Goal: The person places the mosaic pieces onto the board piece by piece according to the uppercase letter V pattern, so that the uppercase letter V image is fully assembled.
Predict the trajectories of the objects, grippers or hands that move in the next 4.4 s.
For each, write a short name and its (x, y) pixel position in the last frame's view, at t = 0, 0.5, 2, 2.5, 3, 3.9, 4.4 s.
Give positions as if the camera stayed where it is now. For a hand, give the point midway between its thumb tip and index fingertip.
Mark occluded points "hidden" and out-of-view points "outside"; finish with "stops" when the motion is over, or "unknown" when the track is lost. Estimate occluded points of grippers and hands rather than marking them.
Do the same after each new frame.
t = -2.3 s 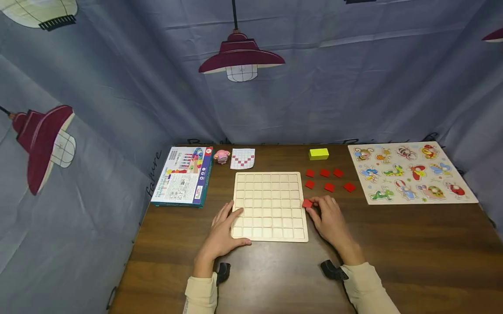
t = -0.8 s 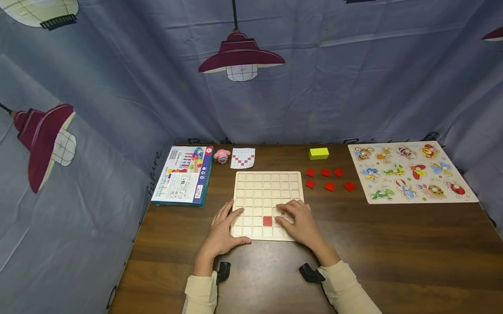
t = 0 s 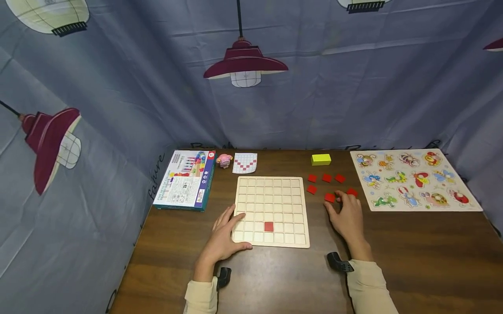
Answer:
red square mosaic tile: (329, 197) (323, 199) (259, 216) stops
red square mosaic tile: (312, 189) (312, 189) (312, 189) (312, 189) (313, 189) (304, 201) (278, 217)
right hand: (336, 199) (332, 202) (275, 210) (322, 192) (322, 190) (312, 203) (286, 218)

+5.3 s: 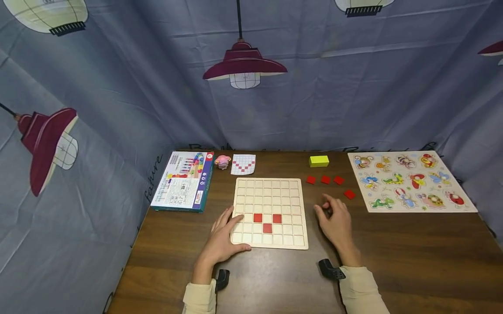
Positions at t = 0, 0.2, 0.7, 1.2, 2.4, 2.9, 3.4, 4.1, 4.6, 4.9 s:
red square mosaic tile: (350, 194) (348, 194) (336, 198) (335, 201) (268, 206) (250, 209) stops
right hand: (325, 201) (347, 199) (346, 200) (344, 204) (276, 208) (257, 210) (255, 210) (289, 193) (340, 184) (341, 190)

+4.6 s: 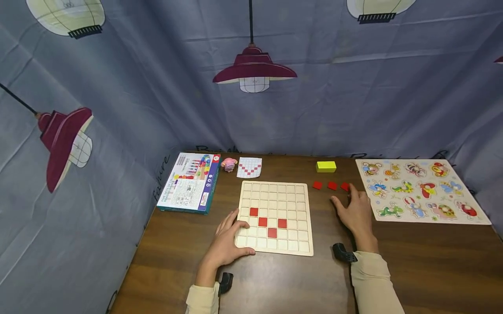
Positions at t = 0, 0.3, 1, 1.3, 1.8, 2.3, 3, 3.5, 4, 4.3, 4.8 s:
red square mosaic tile: (345, 187) (342, 193) (339, 198) (339, 199) (338, 200) (319, 201) (261, 200) (246, 202) stops
right hand: (347, 190) (349, 196) (349, 199) (349, 201) (347, 202) (327, 203) (269, 202) (253, 203) (251, 202) (275, 190) (342, 188)

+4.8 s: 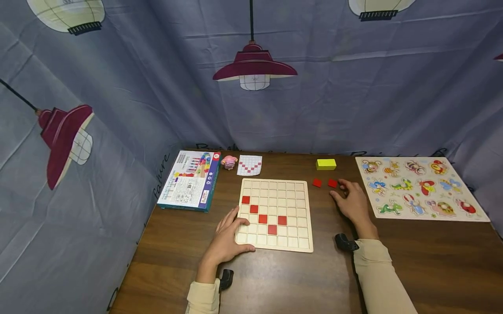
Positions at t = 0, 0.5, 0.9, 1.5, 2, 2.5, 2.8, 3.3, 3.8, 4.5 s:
red square mosaic tile: (332, 183) (331, 184) (331, 188) (297, 207) (291, 211) stops
red square mosaic tile: (317, 183) (317, 183) (317, 183) (317, 183) (317, 183) (317, 183) (317, 183) (317, 183) (317, 185) (301, 202)
right hand: (341, 186) (342, 187) (340, 190) (306, 210) (300, 213) (300, 212) (304, 208) (327, 185) (326, 187) (310, 203)

